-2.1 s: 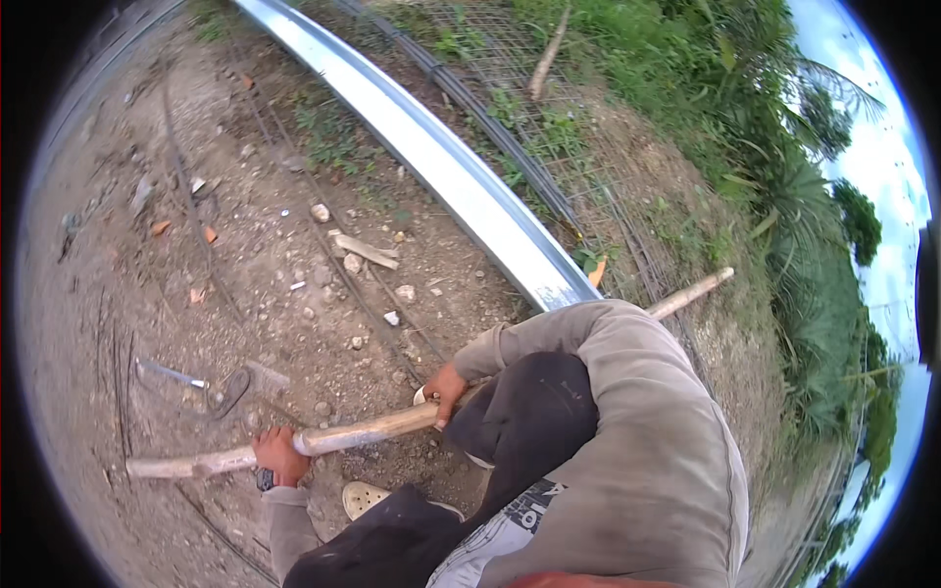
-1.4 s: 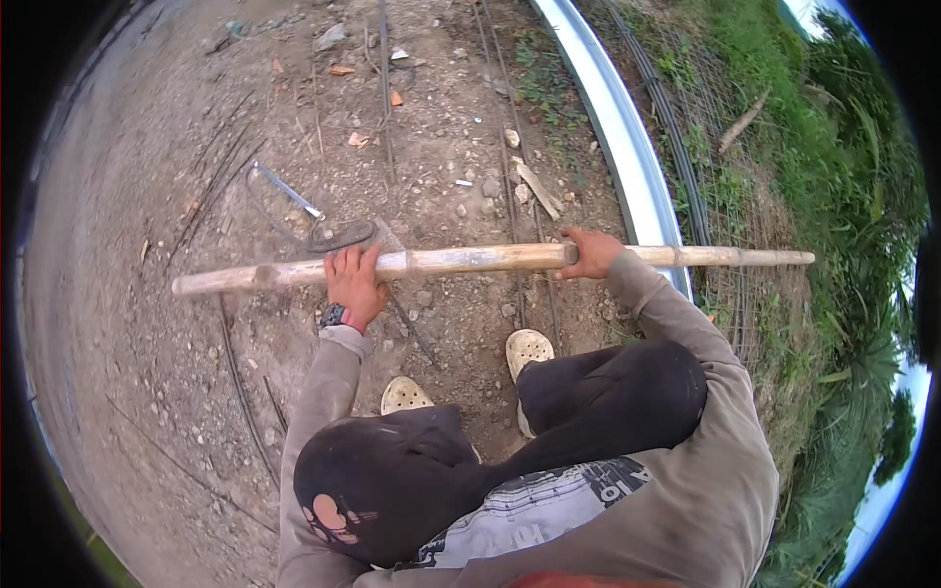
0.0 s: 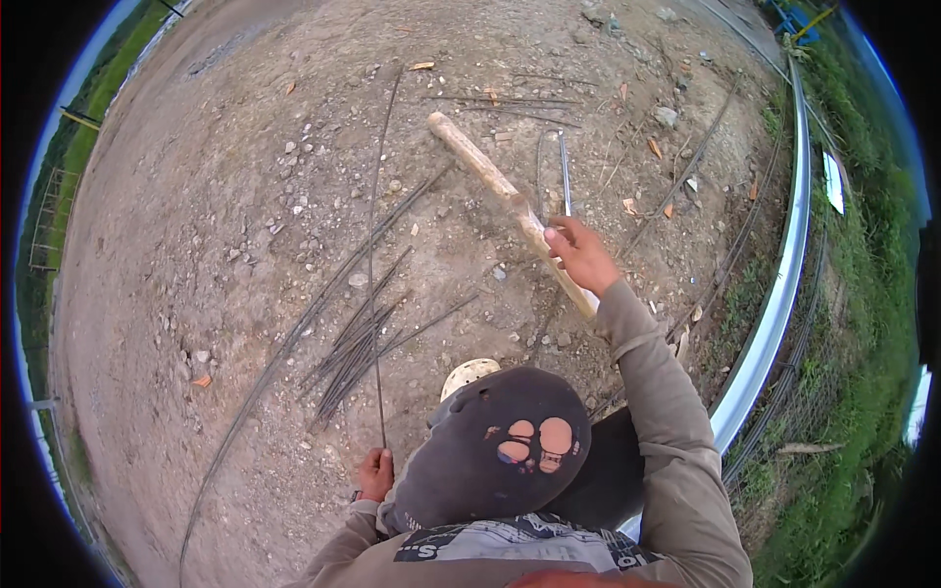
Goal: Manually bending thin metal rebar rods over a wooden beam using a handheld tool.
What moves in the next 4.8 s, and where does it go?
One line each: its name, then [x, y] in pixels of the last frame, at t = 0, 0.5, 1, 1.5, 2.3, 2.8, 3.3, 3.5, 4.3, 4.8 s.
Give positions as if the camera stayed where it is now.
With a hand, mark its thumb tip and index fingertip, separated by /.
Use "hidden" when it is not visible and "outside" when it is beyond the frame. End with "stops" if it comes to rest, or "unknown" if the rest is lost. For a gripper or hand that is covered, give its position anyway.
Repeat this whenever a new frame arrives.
long thin rebar rod: [373, 294] [391, 322] [389, 274] [434, 263] [515, 253] [471, 313] [410, 310] [406, 300] [395, 308] [344, 340]
short rebar rod: [547, 320] [547, 320] [547, 320] [547, 320] [547, 320] [547, 320] [547, 320] [544, 333] [533, 269] [431, 328]
left hand: [380, 447]/[381, 453] [402, 362]/[393, 357] [386, 216]/[369, 218] [440, 267]/[445, 273] [536, 255]/[539, 263] [467, 347]/[477, 361] [419, 337]/[419, 331] [414, 330]/[412, 322] [403, 311]/[408, 310] [340, 297]/[329, 291]
right hand: [548, 233]/[554, 222] [537, 245]/[542, 243] [569, 233]/[568, 231] [505, 118]/[522, 119] [534, 106]/[544, 97] [564, 150]/[560, 142] [540, 337]/[553, 337] [543, 330]/[552, 335] [538, 268]/[532, 266] [434, 328]/[434, 329]

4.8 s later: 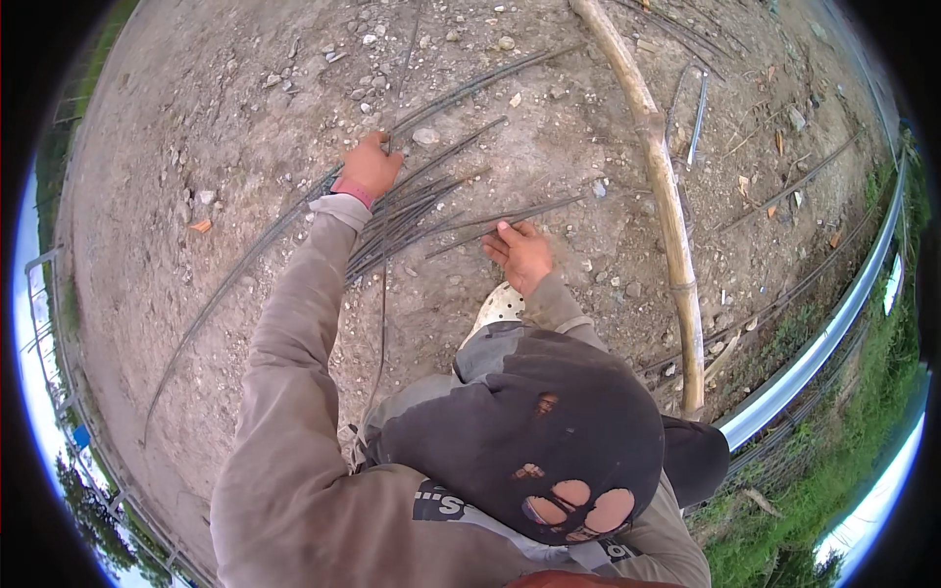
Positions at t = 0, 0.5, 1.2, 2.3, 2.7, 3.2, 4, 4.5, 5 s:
long thin rebar rod: [387, 206] [412, 75] stops
short rebar rod: [504, 223] [529, 223] [530, 224] [557, 213] [558, 217] [553, 216] [564, 215] [814, 256] [739, 273]
short rebar rod: hidden [429, 204] [453, 185] [546, 193] [544, 203] [544, 206] [537, 208] [425, 185] hidden
left hand: [397, 152]/[385, 141] [464, 203]/[455, 197] [481, 100]/[482, 107] [592, 132]/[586, 135] [578, 165]/[578, 164] [571, 188]/[566, 185] [550, 199]/[547, 200] [427, 186]/[424, 182] [384, 156]/[380, 148]
right hand: [503, 223]/[500, 223] [515, 231]/[513, 233] [522, 219]/[514, 215] [542, 212]/[534, 212] [546, 213]/[539, 211] [548, 212]/[540, 209] [535, 224]/[529, 226] [746, 216]/[735, 209] [676, 215]/[667, 217]

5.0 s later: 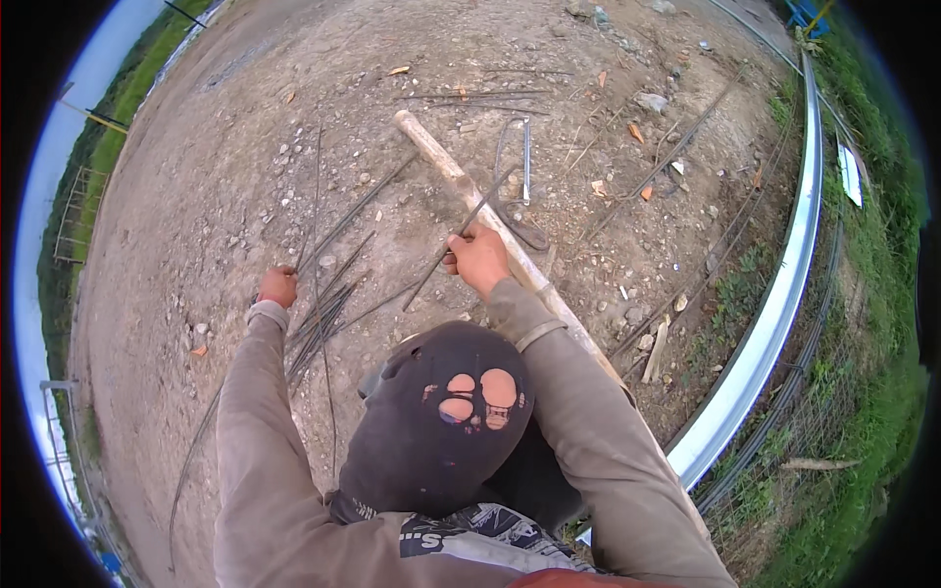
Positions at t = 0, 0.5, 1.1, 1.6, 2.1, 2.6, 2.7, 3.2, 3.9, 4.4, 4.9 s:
short rebar rod: [459, 238] [437, 224] [581, 199] [603, 251] [519, 138] [528, 154] [535, 153] [521, 152] [479, 161] [311, 297] [311, 297]
medium-length rebar rod: [490, 106] [490, 106] [490, 106] [490, 106] [501, 119] [526, 162] [527, 167] [518, 168] [481, 162] [391, 161] [444, 181]
short dark rebar rod: [482, 98] [482, 98] [482, 98] [482, 98] [461, 131] [480, 183] [484, 181] [473, 184] [437, 190] [359, 192] [403, 204]
left hand: [297, 278]/[297, 274] [301, 256]/[301, 253] [456, 110]/[454, 112] [469, 113]/[467, 114] [481, 140]/[486, 148] [502, 200]/[502, 206] [506, 198]/[506, 205] [493, 205]/[494, 210] [456, 201]/[464, 206] [374, 197]/[382, 203] [422, 205]/[426, 214]
right hand: [459, 237]/[459, 242] [432, 231]/[439, 234] [596, 231]/[593, 238] [616, 270]/[614, 273] [543, 169]/[540, 173] [538, 166]/[537, 168] [541, 166]/[539, 169] [525, 166]/[524, 170] [496, 176]/[496, 179] [406, 212]/[410, 219] [446, 171]/[443, 178]

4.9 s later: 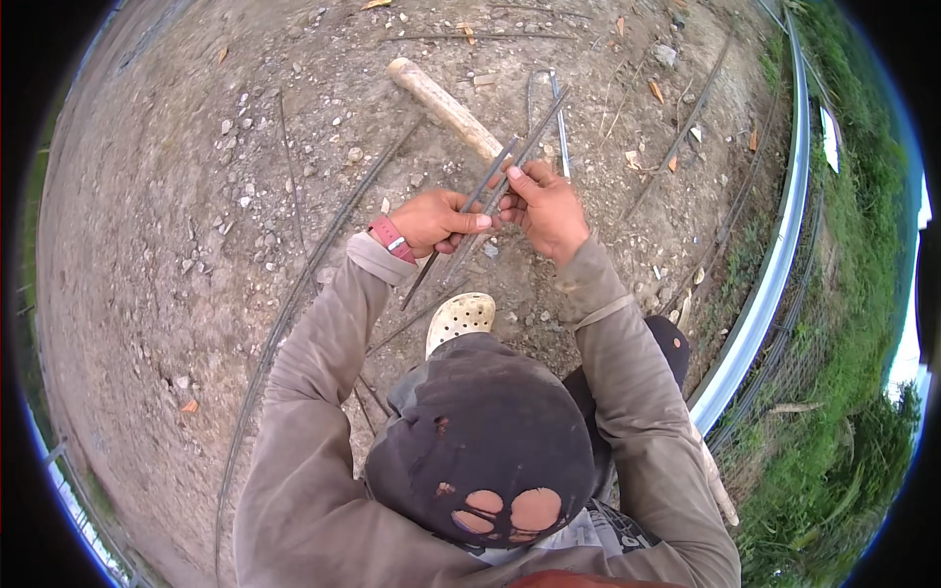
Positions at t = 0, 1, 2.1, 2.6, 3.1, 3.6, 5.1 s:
short rebar rod: [375, 397] [375, 397] [304, 323] [288, 339] [305, 357] hidden hidden
medium-length rebar rod: [507, 179] [603, 198] [644, 221] [640, 222] [646, 217] [571, 225] [463, 187]
short dark rebar rod: [460, 218] [320, 292] [276, 337] [278, 354] [235, 403] [323, 360] [435, 229]
left hand: [490, 221]/[489, 227] [352, 293]/[336, 298] [285, 295]/[294, 294] [295, 347]/[291, 337] [250, 398]/[244, 395] [329, 351]/[333, 340] [462, 197]/[461, 186]
right hand: [516, 169]/[506, 175] [611, 188]/[602, 185] [658, 212]/[647, 207] [651, 211]/[640, 206] [653, 212]/[645, 209] [577, 213]/[571, 215] [468, 187]/[463, 191]

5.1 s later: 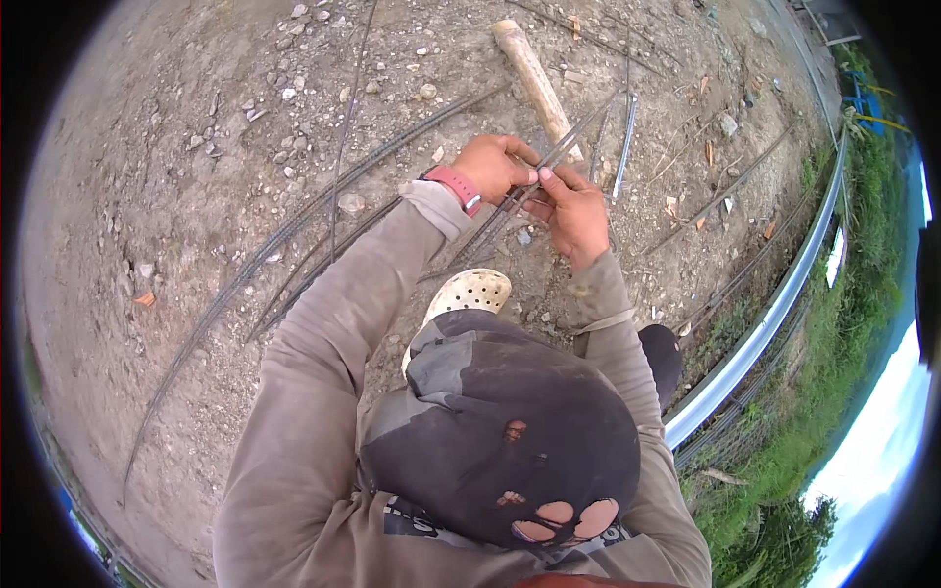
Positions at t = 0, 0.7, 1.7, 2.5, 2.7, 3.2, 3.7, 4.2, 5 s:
long thin rebar rod: [334, 220] [334, 220] [334, 220] [334, 220] [334, 220] [391, 199] [401, 192] [437, 192] [470, 205]
medium-length rebar rod: [541, 169] [538, 175] [538, 174] [607, 193] [620, 193] [603, 192] [708, 254] [676, 288] [527, 177]
short dark rebar rod: [507, 198] [513, 202] [510, 206] [176, 326] [187, 331] stops
left hand: [538, 179]/[536, 168] [529, 181]/[535, 166] [517, 192]/[517, 189] [199, 327]/[191, 319] [293, 259]/[289, 255] [322, 206]/[332, 220] [308, 166]/[317, 176] [336, 148]/[349, 161] [417, 213]/[421, 207]
right hand: [547, 172]/[537, 173] [542, 172]/[531, 176] [539, 172]/[530, 177] [623, 183]/[614, 186] [633, 185]/[623, 186] [615, 185]/[603, 188] [728, 247]/[715, 253] [682, 282]/[671, 290] [524, 171]/[522, 172]

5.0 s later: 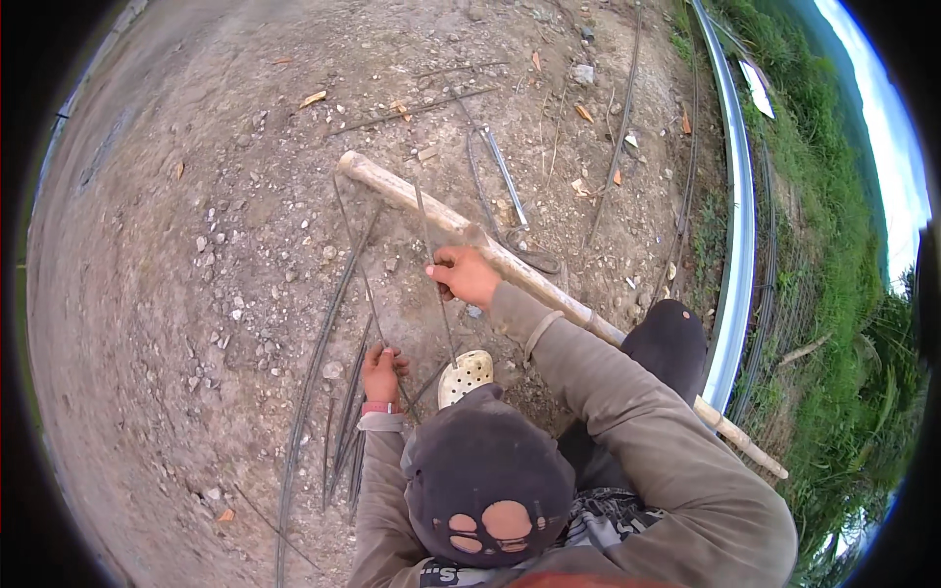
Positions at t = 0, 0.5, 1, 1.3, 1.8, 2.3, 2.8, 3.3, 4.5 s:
long thin rebar rod: [384, 345] [392, 330] [405, 341] [388, 330] [374, 316] [380, 329] [431, 331] [462, 260] [445, 317]
medium-length rebar rod: [435, 272] [482, 281] [532, 251] [512, 231] [506, 201] [492, 226] [487, 224] [455, 191] [414, 236]
left hand: [383, 348]/[384, 340] [384, 345]/[389, 353] [386, 344]/[392, 354] [385, 347]/[388, 358] [386, 351]/[388, 358] [389, 352]/[387, 357] [389, 363]/[378, 363] [419, 302]/[426, 305] [426, 334]/[435, 330]
right hand: [429, 270]/[431, 269] [481, 283]/[486, 286] [530, 256]/[532, 259] [512, 237]/[517, 241] [500, 214]/[523, 209] [489, 247]/[504, 237] [483, 224]/[488, 234] [449, 180]/[448, 190] [409, 230]/[413, 237]

